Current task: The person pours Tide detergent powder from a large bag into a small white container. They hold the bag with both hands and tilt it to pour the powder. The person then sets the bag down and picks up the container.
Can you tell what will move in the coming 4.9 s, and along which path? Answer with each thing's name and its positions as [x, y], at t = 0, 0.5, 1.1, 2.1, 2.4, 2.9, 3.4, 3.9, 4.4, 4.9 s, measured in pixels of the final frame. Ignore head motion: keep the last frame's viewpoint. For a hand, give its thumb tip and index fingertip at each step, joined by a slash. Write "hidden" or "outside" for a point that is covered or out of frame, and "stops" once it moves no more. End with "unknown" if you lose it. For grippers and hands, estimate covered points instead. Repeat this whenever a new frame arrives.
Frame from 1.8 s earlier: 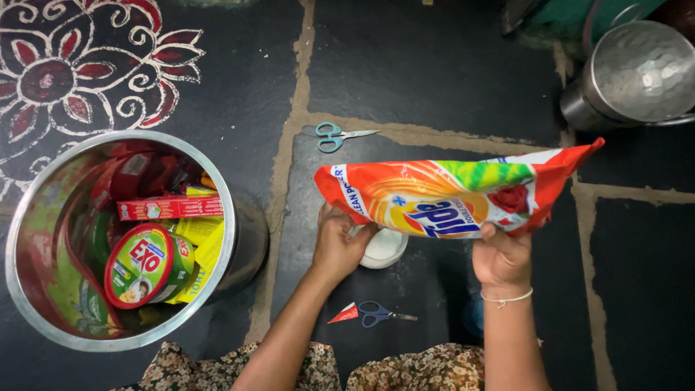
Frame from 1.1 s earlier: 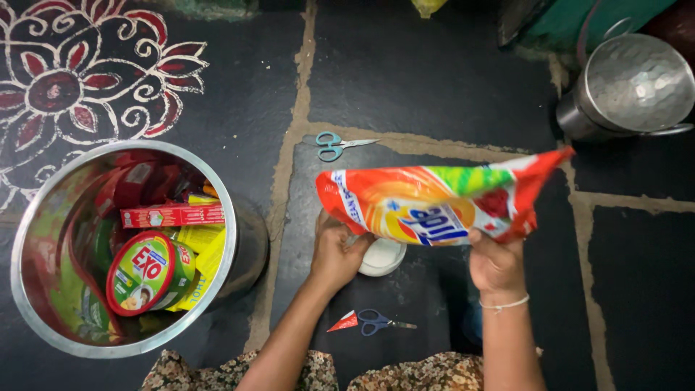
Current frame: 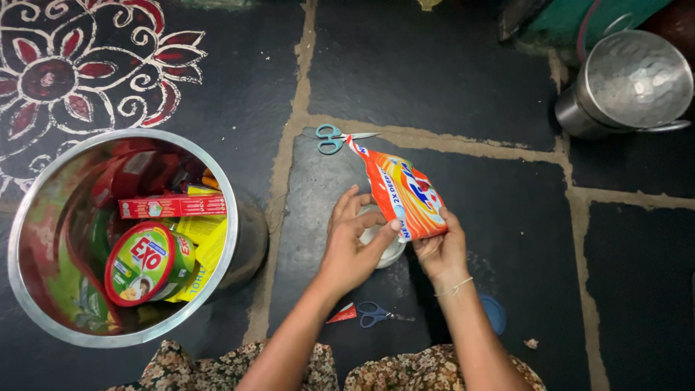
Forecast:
orange Tide detergent bag: [406, 195] [417, 192] [432, 188] [438, 187] [437, 186] [439, 187] [425, 187] [416, 183] [428, 177] [430, 188]
small white round container: [382, 243] [376, 235] [362, 224] [362, 229] [366, 227] [371, 227] [370, 242] [371, 256] stops
left hand: [397, 229]/[392, 222] [394, 259]/[361, 195] [377, 246]/[344, 192] [383, 249]/[343, 197] [385, 251]/[349, 194] [388, 255]/[352, 196] [378, 285]/[365, 204] [393, 252]/[389, 237] [373, 234]/[372, 219] [370, 235]/[368, 218]
right hand: [445, 208]/[427, 203] [453, 210]/[437, 201] [467, 205]/[451, 197] [474, 205]/[459, 196] [474, 204]/[459, 195] [475, 205]/[461, 194] [473, 203]/[456, 194] [475, 200]/[456, 184] [477, 212]/[483, 179] [472, 227]/[487, 180]

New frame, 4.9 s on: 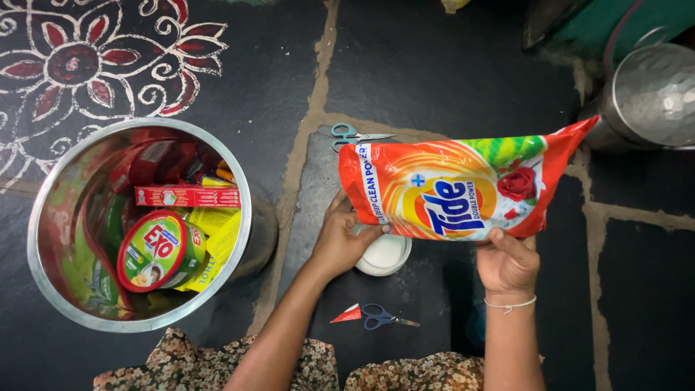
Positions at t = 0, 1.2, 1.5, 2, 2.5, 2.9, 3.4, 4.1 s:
orange Tide detergent bag: [452, 188] [455, 195] [459, 200] [450, 195] [451, 196] [445, 193] [439, 209] [467, 200]
right hand: [494, 231]/[512, 184] [459, 230]/[479, 191] [473, 226]/[497, 189] [465, 221]/[492, 190] [467, 224]/[492, 193] [448, 236]/[473, 194] [433, 257]/[440, 217] [452, 225]/[478, 196]

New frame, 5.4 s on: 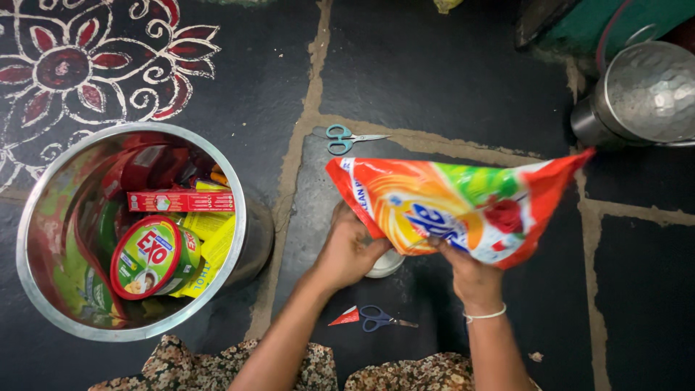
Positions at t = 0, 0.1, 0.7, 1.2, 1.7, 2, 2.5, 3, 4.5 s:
left hand: [392, 245]/[395, 225] [388, 242]/[391, 224] [382, 237]/[382, 221] [381, 239]/[379, 224] [380, 241]/[379, 224] [382, 242]/[380, 224] [382, 243]/[381, 225] [382, 245]/[382, 227] [379, 239]/[378, 223]
right hand: [430, 240]/[446, 215] [428, 240]/[444, 215] [451, 237]/[475, 205] [499, 235]/[516, 195] [501, 237]/[508, 199] [522, 237]/[519, 188] stops

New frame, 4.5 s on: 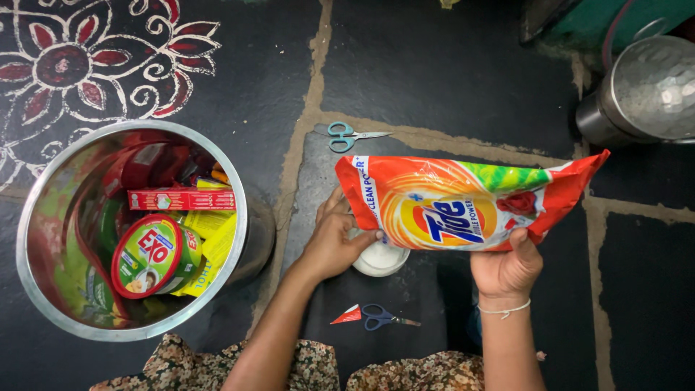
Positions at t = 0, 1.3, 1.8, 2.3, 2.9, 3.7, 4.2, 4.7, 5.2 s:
orange Tide detergent bag: [458, 202] [456, 197] [465, 208] [469, 214] [471, 222] [437, 237] [445, 200] [461, 195] [457, 194]
right hand: [520, 233]/[518, 188] [539, 227]/[545, 203] [554, 217]/[575, 216] [571, 215]/[576, 211] [596, 214]/[571, 214] [433, 276]/[435, 241] [482, 232]/[487, 210] [489, 231]/[498, 205] [487, 223]/[494, 196]

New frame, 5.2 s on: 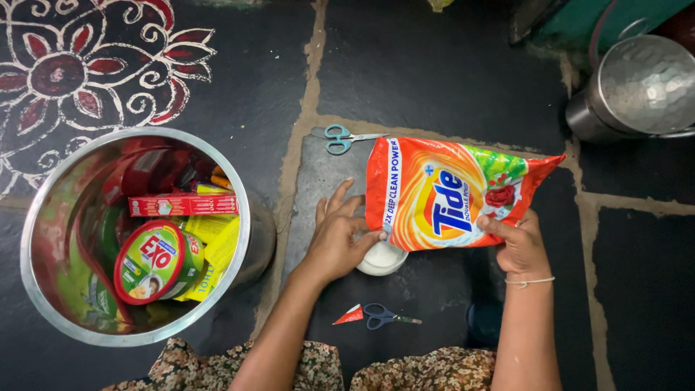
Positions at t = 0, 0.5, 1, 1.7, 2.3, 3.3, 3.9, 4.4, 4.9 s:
orange Tide detergent bag: [451, 193] [476, 201] [455, 200] [462, 182] [413, 196] [393, 190] [426, 193] [433, 210] [445, 203]
left hand: [382, 241]/[381, 231] [387, 237]/[389, 225] [384, 235]/[384, 222] [383, 227]/[383, 219] [385, 218]/[382, 219] [396, 228]/[394, 220] [416, 238]/[414, 202] [464, 186]/[469, 183] [468, 185]/[470, 176]
right hand: [481, 220]/[486, 194] [510, 227]/[535, 195] [491, 230]/[504, 204] [493, 219]/[505, 187] [450, 197]/[435, 205] [412, 231]/[420, 225] [470, 213]/[473, 214] [469, 216]/[477, 210] [445, 224]/[467, 204]

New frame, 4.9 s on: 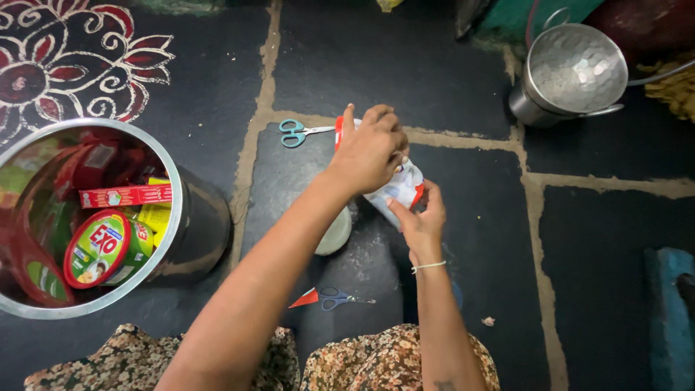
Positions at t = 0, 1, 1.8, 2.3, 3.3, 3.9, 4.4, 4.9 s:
orange Tide detergent bag: [393, 185] [406, 171] [409, 175] [387, 149] stops
small white round container: [331, 231] [331, 231] [331, 231] [331, 231] [326, 213] [322, 216] [314, 214] [308, 216]
left hand: [400, 160]/[402, 152] [400, 150]/[405, 133] [409, 149]/[407, 140] [288, 226]/[277, 185] [269, 205]/[263, 184] [278, 210]/[276, 192] [274, 208]/[274, 192] [279, 209]/[282, 196]
right hand: [389, 202]/[411, 184] [442, 177]/[444, 173] [433, 178]/[432, 178] [405, 213]/[412, 206] [310, 233]/[345, 189] [312, 257]/[350, 191] [297, 244]/[337, 194] [288, 244]/[331, 193]

